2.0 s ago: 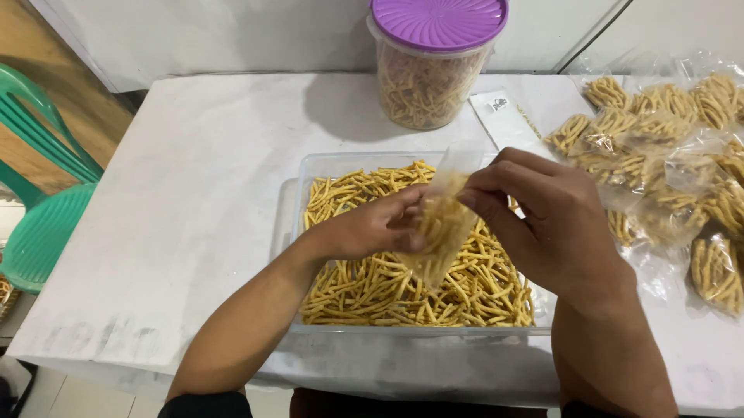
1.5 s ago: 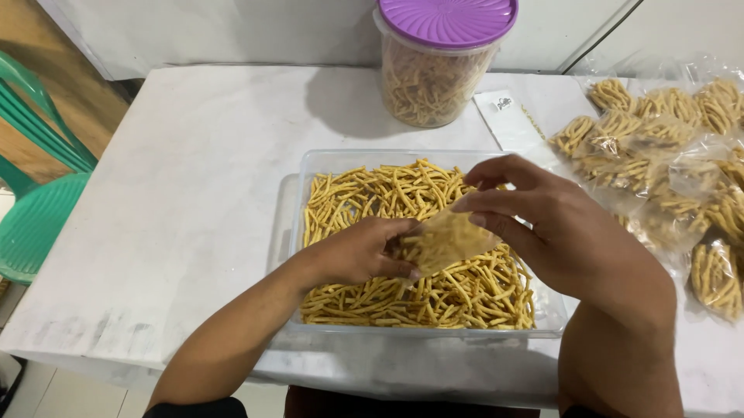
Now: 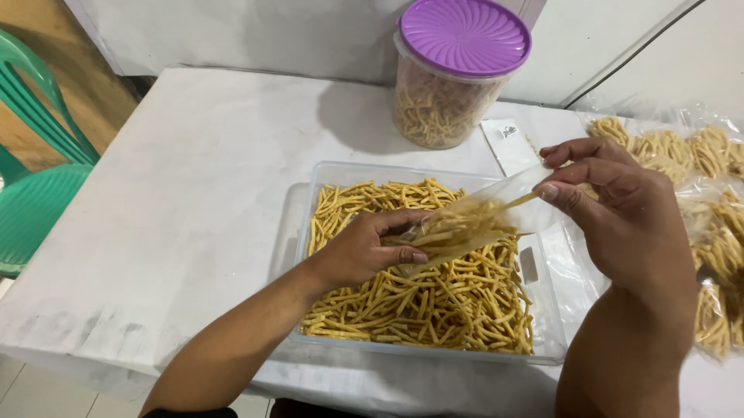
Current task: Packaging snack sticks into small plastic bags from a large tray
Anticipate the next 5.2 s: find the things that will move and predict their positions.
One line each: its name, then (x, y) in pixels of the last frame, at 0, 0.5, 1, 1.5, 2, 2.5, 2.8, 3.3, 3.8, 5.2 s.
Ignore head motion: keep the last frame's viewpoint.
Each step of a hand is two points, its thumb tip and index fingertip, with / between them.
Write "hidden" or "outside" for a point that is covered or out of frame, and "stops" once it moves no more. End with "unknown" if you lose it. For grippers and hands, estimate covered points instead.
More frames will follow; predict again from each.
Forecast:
small clear plastic bag of snack sticks: (456, 228) (448, 232) (447, 247) (439, 242) (451, 234) (451, 225) (449, 221) (440, 234) (427, 257) (449, 244)
left hand: (425, 260)/(437, 216) (426, 263)/(437, 217) (424, 272)/(436, 238) (429, 266)/(436, 234) (424, 261)/(437, 224) (419, 250)/(434, 210) (419, 248)/(430, 206) (425, 262)/(436, 224) (432, 287)/(437, 267) (421, 277)/(442, 242)
right hand: (538, 191)/(539, 186) (495, 208)/(477, 206) (477, 236)/(447, 226) (459, 238)/(452, 231) (519, 213)/(502, 210) (543, 197)/(538, 201) (519, 188)/(521, 195) (462, 206)/(464, 203) (450, 248)/(416, 242) (520, 214)/(509, 213)

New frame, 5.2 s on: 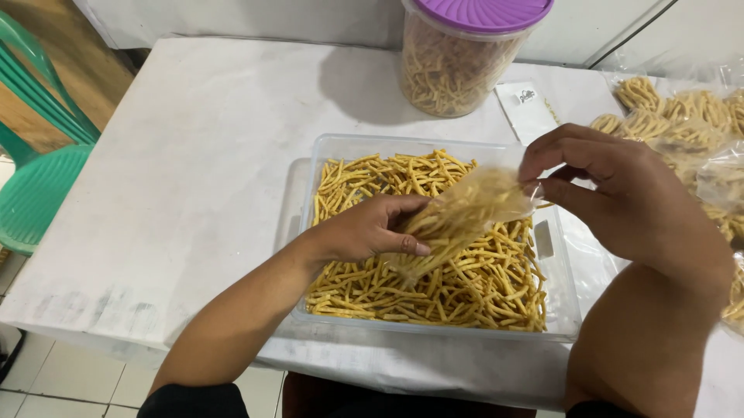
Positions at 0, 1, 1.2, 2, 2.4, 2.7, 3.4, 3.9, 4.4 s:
small clear plastic bag of snack sticks: (458, 217) (440, 233) (435, 240) (431, 251) (436, 243) (452, 224) (448, 231) (429, 225) (424, 219)
left hand: (427, 252)/(451, 215) (425, 258)/(442, 230) (427, 266)/(437, 239) (422, 272)/(439, 246) (409, 281)/(431, 251) (407, 260)/(425, 236) (404, 253)/(419, 225) (408, 257)/(425, 224) (409, 244)/(422, 225)
right hand: (537, 183)/(525, 182) (456, 204)/(448, 199) (433, 220)/(420, 219) (466, 261)/(437, 253) (481, 220)/(467, 226) (512, 187)/(496, 197) (489, 219)/(461, 207) (459, 213)/(443, 201) (440, 209)/(427, 204)

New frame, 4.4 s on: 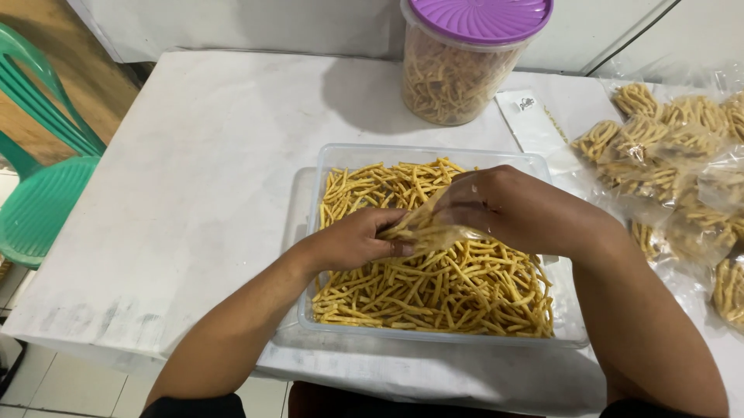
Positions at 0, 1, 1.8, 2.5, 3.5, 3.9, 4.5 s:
small clear plastic bag of snack sticks: (428, 228) (429, 210) (397, 219) (391, 223) (411, 216) (406, 216) (427, 206)
left hand: (413, 253)/(426, 233) (408, 238)/(422, 225) (404, 241)/(415, 226) (403, 247)/(422, 225) (403, 259)/(413, 239) (404, 252)/(414, 223) (409, 248)/(422, 223)
right hand: (444, 218)/(431, 213) (477, 168)/(466, 166) (411, 191)/(381, 191) (398, 230)/(390, 222) (441, 184)/(419, 187) (440, 200)/(428, 203) (463, 175)/(457, 179)

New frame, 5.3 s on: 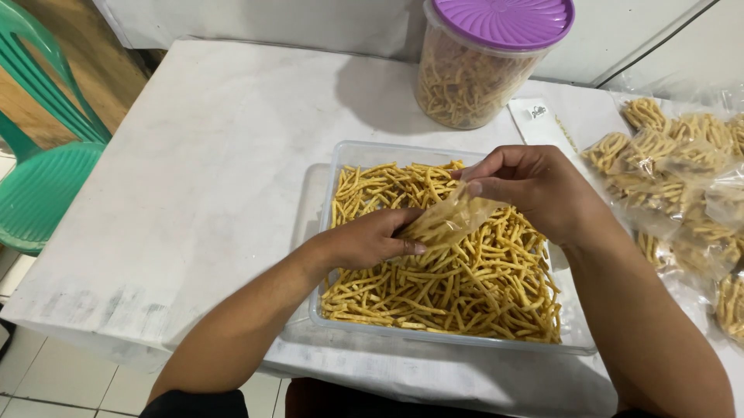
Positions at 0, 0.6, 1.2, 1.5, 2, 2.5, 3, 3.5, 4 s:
small clear plastic bag of snack sticks: (445, 222) (418, 220) (411, 216) (410, 218) (410, 218) (436, 206) (423, 228) (440, 221) (445, 219)
left hand: (431, 246)/(440, 221) (429, 247)/(428, 239) (424, 232)/(429, 219) (424, 239)/(433, 214) (423, 243)/(424, 222) (422, 240)/(433, 227) (422, 239)/(425, 243) (422, 253)/(438, 225) (424, 246)/(439, 222)
right hand: (468, 192)/(468, 186) (430, 212)/(408, 205) (422, 224)/(424, 213) (419, 239)/(406, 222) (415, 236)/(402, 223) (486, 161)/(473, 179) (448, 242)/(422, 230) (472, 196)/(466, 207) (502, 190)/(480, 196)

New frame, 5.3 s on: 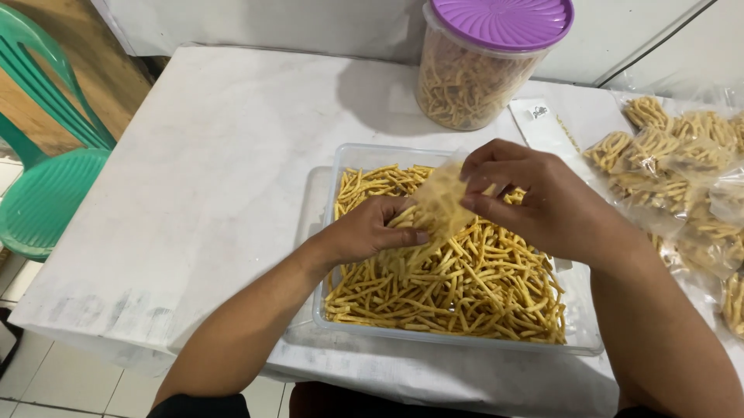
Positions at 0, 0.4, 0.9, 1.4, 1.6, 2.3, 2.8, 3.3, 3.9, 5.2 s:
small clear plastic bag of snack sticks: (432, 209) (427, 211) (417, 176) (389, 150) (387, 148) (368, 144) (371, 141) (370, 142) (381, 149) (394, 160)
handful of yellow snack sticks: hidden hidden hidden hidden hidden (548, 222) (521, 226) (502, 245) (496, 259) (519, 234)
left hand: (427, 240)/(435, 225) (427, 237)/(439, 214) (413, 221)/(417, 192) (397, 185)/(392, 163) (397, 184)/(392, 164) (387, 173)/(384, 158) (392, 174)/(386, 154) (391, 176)/(386, 157) (393, 182)/(391, 164) (400, 191)/(398, 171)
right hand: (459, 209)/(460, 206) (441, 221)/(451, 225) (551, 162)/(531, 162) (538, 223)/(538, 218) (531, 233)/(535, 231) (549, 232)/(541, 219) (528, 237)/(520, 229) (506, 250)/(498, 241) (508, 263)/(494, 250) (512, 249)/(504, 250)

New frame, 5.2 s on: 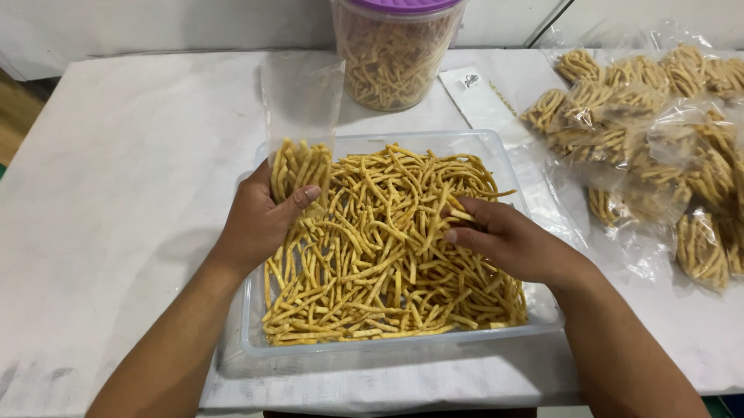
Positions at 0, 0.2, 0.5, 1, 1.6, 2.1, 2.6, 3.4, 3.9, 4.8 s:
small clear plastic bag of snack sticks: (301, 151) (300, 151) (301, 153) (351, 179) (375, 199) (354, 216) (356, 212) (366, 201) (369, 207) (383, 204)
handful of yellow snack sticks: (458, 212) (461, 215) (455, 222) (492, 183) (468, 139) (427, 162) (436, 154) (382, 177) (389, 185) (407, 186)
left hand: (314, 186)/(311, 163) (314, 186)/(311, 165) (316, 189)/(312, 163) (348, 221)/(351, 178) (357, 259)/(362, 216) (355, 262)/(362, 209) (356, 258)/(360, 208) (355, 257)/(360, 213) (353, 253)/(358, 223) (353, 253)/(368, 215)
right hand: (453, 230)/(446, 232) (459, 223)/(456, 234) (460, 229)/(464, 244) (477, 197)/(466, 188) (429, 147)/(450, 139) (387, 168)/(402, 164) (404, 159)/(418, 155) (381, 156)/(372, 141) (406, 214)/(398, 193) (451, 161)/(458, 175)

